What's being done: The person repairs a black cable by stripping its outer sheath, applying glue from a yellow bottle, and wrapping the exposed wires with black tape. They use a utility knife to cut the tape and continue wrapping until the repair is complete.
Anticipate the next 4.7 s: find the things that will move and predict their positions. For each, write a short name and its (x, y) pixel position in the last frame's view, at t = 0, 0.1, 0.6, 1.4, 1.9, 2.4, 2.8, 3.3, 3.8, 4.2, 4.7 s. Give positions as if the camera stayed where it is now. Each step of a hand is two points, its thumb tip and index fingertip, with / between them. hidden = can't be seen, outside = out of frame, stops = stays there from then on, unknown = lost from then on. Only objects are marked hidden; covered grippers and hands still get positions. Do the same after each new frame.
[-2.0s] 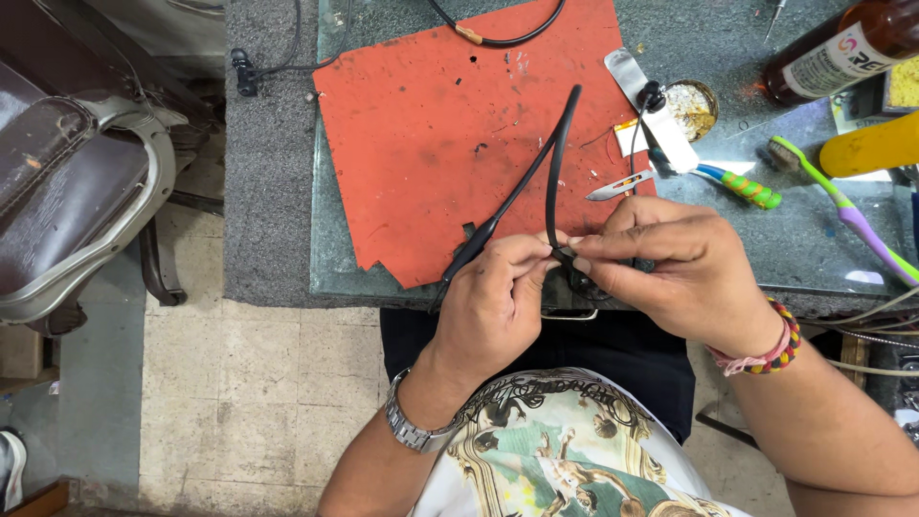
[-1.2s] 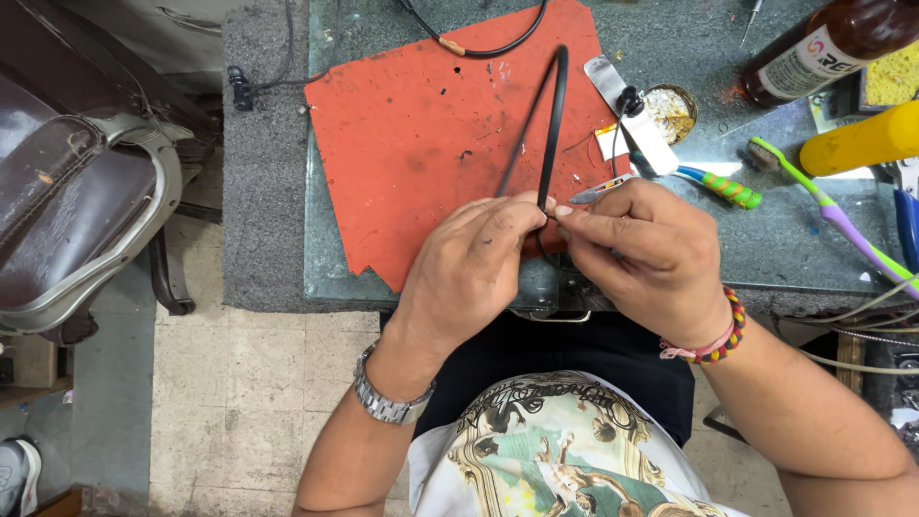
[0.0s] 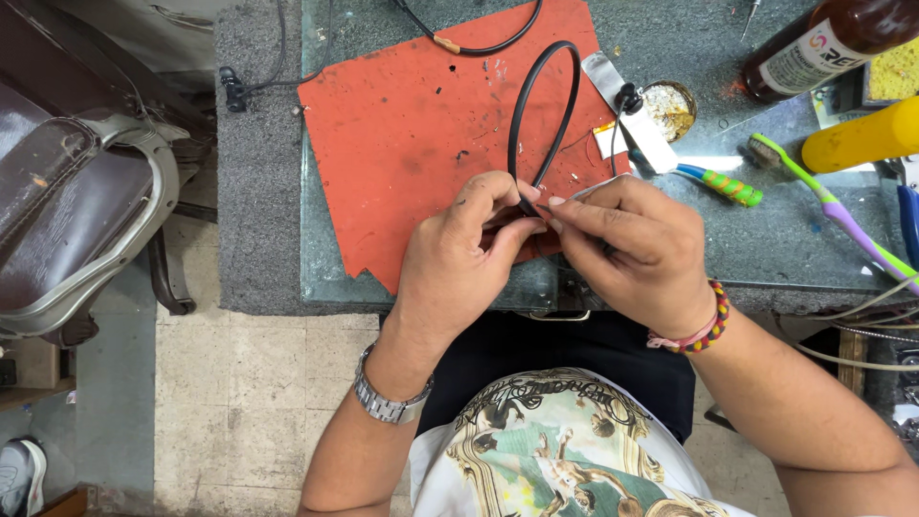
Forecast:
left hand: (532, 218)/(512, 191) (528, 216)/(508, 195) (530, 218)/(509, 193) (524, 217)/(506, 199) (524, 217)/(505, 198) (526, 220)/(509, 203) (525, 216)/(509, 202) (529, 218)/(505, 204) stops
right hand: (561, 225)/(556, 204) (555, 225)/(549, 205) (551, 225)/(546, 207) (550, 225)/(547, 207) (549, 230)/(540, 213) (556, 230)/(542, 208) (548, 230)/(537, 212) (556, 230)/(545, 216) stops

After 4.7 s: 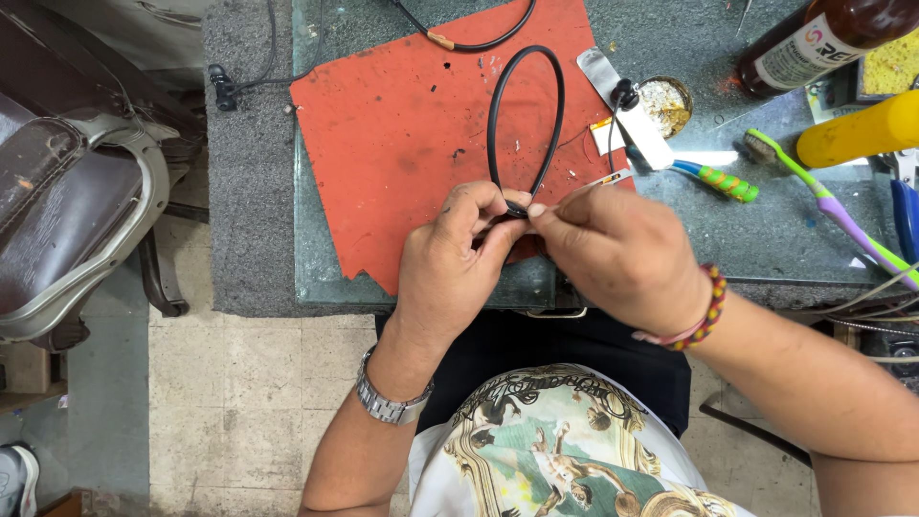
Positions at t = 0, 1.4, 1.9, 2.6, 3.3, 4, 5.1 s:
yellow squeeze bottle: (862, 132) (862, 132) (862, 132) (862, 132) (733, 172) (716, 177) (868, 120)
right hand: (545, 231)/(536, 218) (552, 229)/(541, 214) (556, 223)/(541, 205) (907, 179)/outside (727, 196)/(722, 151) (704, 198)/(698, 155) (758, 215)/(808, 187)

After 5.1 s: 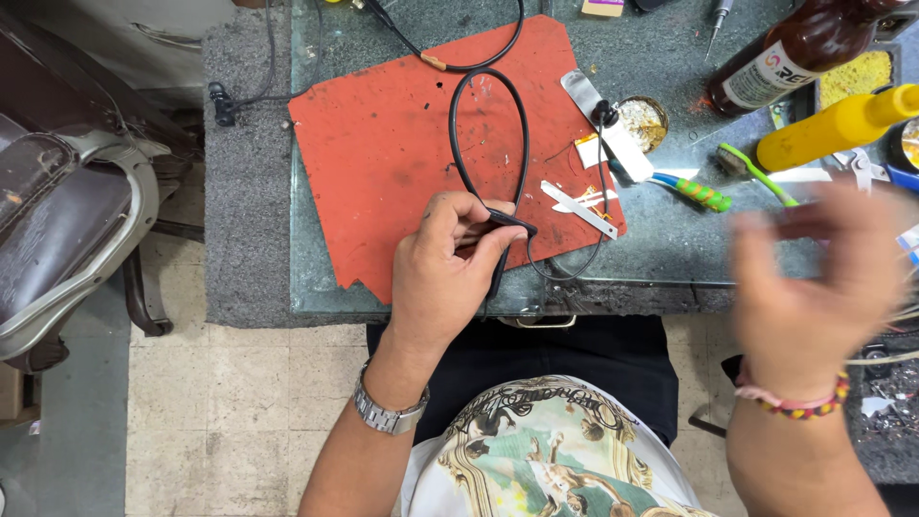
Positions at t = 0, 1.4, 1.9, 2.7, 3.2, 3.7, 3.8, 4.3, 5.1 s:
thin flat metal blade: (579, 208) (580, 214) (546, 222) (545, 214) (543, 219) (535, 227) (531, 227) (532, 231) (630, 197)
left hand: (516, 228)/(480, 216) (518, 230)/(481, 217) (512, 225)/(479, 212) (518, 228)/(481, 205) (509, 229)/(468, 201) (510, 226)/(468, 199) (510, 226)/(468, 200) (508, 227)/(467, 203) (518, 231)/(479, 211)
right hand: (732, 225)/(776, 198) (616, 240)/(624, 219) (589, 246)/(596, 224) (589, 250)/(588, 225) (593, 246)/(594, 226) (587, 258)/(586, 241) (585, 262)/(582, 245) (585, 270)/(584, 251) (646, 226)/(658, 209)

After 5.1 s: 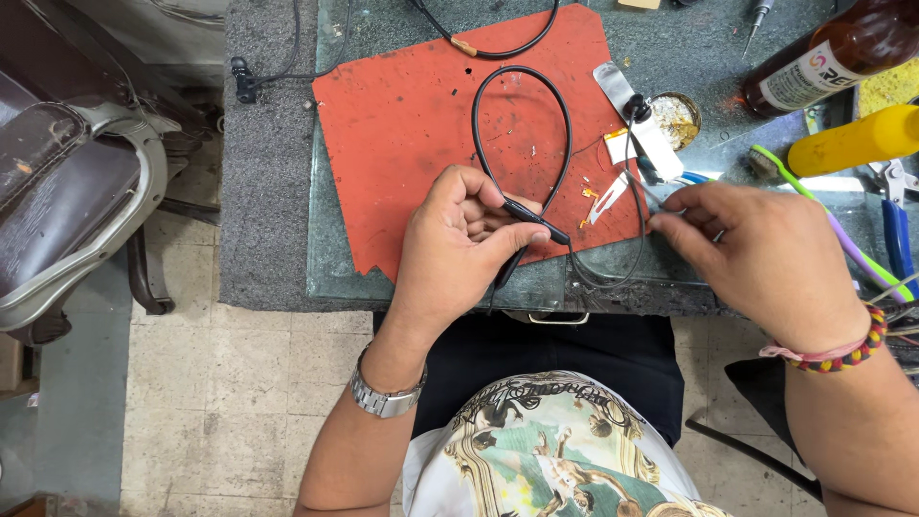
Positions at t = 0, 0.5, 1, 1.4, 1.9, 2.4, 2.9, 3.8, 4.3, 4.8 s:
thin flat metal blade: (649, 197) (663, 179) (605, 205) hidden hidden hidden hidden hidden hidden hidden
left hand: (534, 225)/(496, 203) (534, 227)/(496, 209) (536, 229)/(497, 209) (538, 228)/(500, 212) (535, 230)/(500, 217) (537, 233)/(501, 220) (533, 230)/(500, 214) (534, 237)/(502, 221) (535, 236)/(501, 217) (526, 225)/(497, 213)
right hand: (663, 227)/(676, 210) (691, 208)/(677, 178) (622, 218)/(611, 208) (578, 238)/(573, 219) (578, 244)/(555, 228) (584, 252)/(558, 230) (567, 247)/(552, 234) (580, 258)/(567, 236) (576, 257)/(568, 237) (573, 253)/(563, 236)

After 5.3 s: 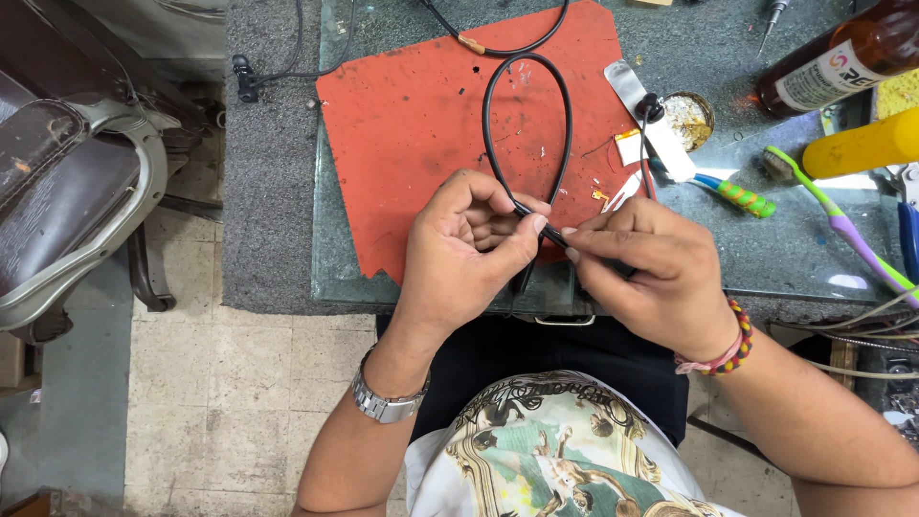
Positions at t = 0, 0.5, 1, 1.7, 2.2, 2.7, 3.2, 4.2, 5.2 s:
left hand: (533, 222)/(504, 211) (529, 217)/(497, 206) (529, 218)/(500, 210) (526, 211)/(494, 200) (523, 207)/(495, 198) (520, 208)/(492, 199) (529, 206)/(501, 198) stops

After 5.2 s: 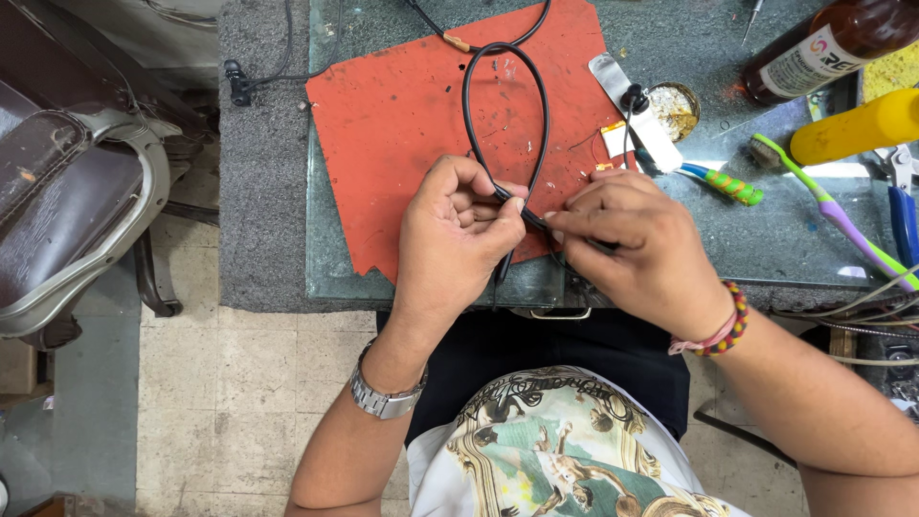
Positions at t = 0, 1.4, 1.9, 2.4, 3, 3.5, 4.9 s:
black neckband earphone cable: (513, 201) (512, 201) (513, 202) (513, 201) (512, 199) (539, 190) (587, 222)
left hand: (519, 205)/(490, 192) (515, 207)/(487, 189) (516, 205)/(487, 187) (518, 204)/(488, 186) (514, 202)/(484, 183) (545, 210)/(518, 186) (592, 286)/(598, 260)
right hand: (564, 243)/(553, 224) (551, 243)/(546, 231) (566, 252)/(559, 233) (561, 249)/(550, 230) (585, 235)/(575, 211) (580, 242)/(589, 200) (609, 334)/(618, 256)

